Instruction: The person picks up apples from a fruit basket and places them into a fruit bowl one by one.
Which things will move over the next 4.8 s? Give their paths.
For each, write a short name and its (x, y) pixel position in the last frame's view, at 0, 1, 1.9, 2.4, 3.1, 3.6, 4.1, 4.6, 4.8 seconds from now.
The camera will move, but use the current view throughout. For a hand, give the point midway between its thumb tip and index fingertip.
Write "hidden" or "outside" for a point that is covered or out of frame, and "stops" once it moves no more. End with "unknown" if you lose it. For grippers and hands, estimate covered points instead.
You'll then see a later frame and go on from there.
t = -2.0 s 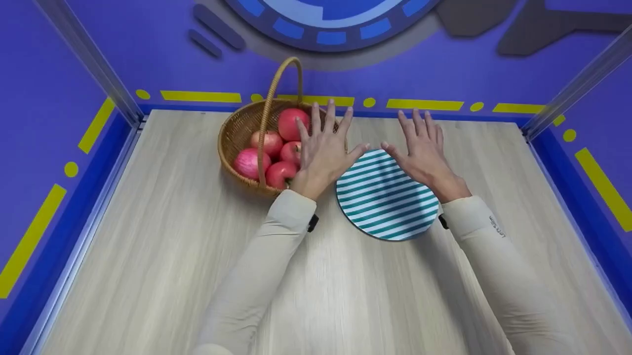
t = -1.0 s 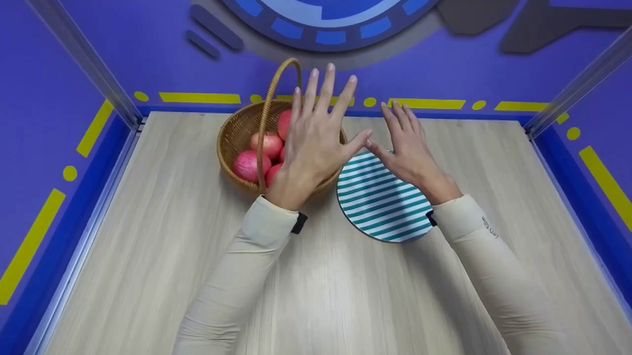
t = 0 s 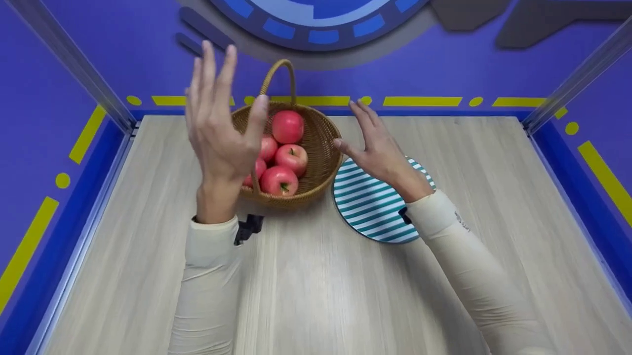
left hand: (249, 78) (219, 137) (226, 158) (226, 161) stops
right hand: (345, 126) (318, 141) (304, 151) (304, 153) (313, 159) (328, 158) (333, 157) (336, 157) (338, 157)

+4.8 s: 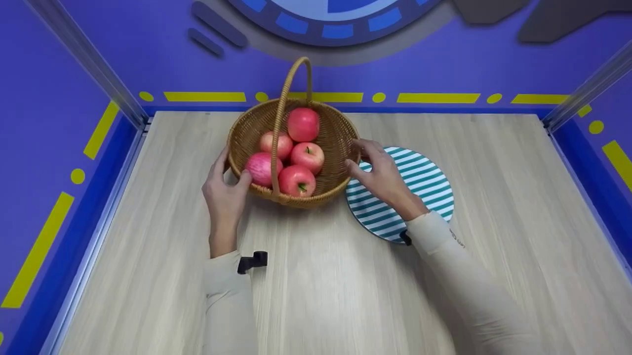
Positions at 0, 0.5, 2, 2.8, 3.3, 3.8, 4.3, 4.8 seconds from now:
right hand: (351, 155) (356, 154) (358, 155) (358, 155) (360, 155) (362, 154) (381, 156) (411, 164)

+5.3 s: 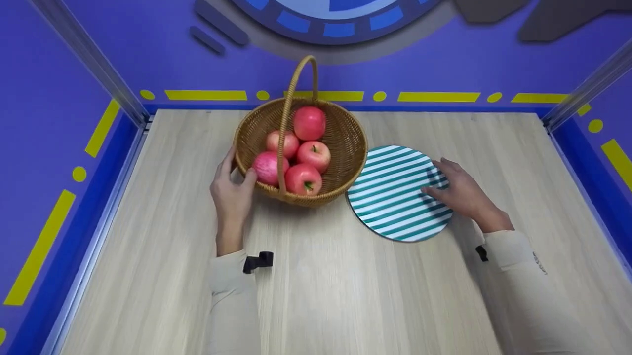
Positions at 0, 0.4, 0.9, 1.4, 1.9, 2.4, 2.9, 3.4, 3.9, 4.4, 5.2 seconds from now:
teal and white striped plate: (401, 193) (401, 193) (401, 192) (406, 186) (412, 176) stops
right hand: (432, 180) (443, 188) (443, 195) (448, 189) (453, 181) (454, 178) (455, 177) (444, 165) (413, 150) (386, 145) (343, 162)

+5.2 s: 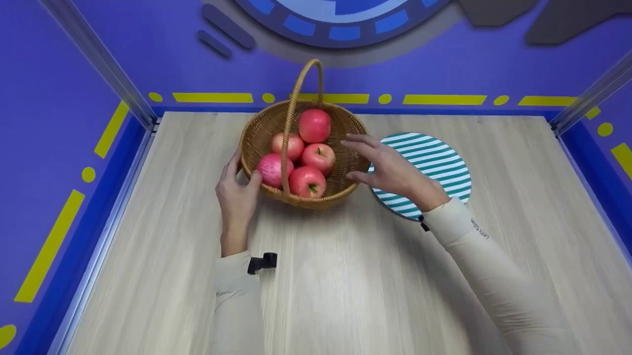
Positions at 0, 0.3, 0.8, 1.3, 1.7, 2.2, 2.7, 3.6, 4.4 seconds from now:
red apple: (307, 182) (307, 182) (307, 182) (307, 182) (304, 184) (302, 183) (302, 178) (314, 163) (342, 147)
right hand: (347, 164) (337, 170) (321, 182) (311, 185) (310, 187) (303, 187) (304, 182) (319, 166) (348, 151)

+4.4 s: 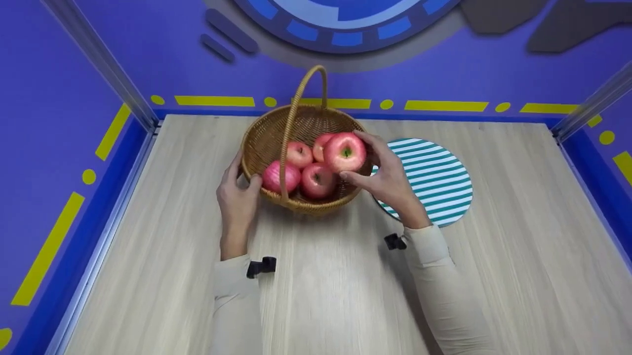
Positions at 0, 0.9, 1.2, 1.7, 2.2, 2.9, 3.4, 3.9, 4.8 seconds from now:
red apple: (345, 153) (389, 141) (401, 138) (417, 141) (420, 142) (417, 145) (416, 147) stops
right hand: (351, 157) (396, 145) (409, 142) (426, 144) (429, 146) (427, 148) (425, 149) (424, 148) (436, 139)

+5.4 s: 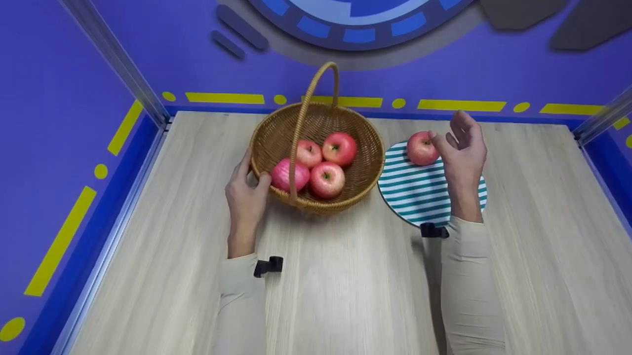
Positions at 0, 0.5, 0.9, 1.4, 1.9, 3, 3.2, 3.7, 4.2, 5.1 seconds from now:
red apple: (327, 179) (327, 179) (327, 179) (327, 179) (327, 179) (326, 180) (326, 180) (323, 181) (323, 180) (331, 165)
right hand: (447, 127) (415, 130) (386, 140) (364, 153) (351, 163) (332, 180) (330, 181) (325, 185) (326, 182) (337, 168)

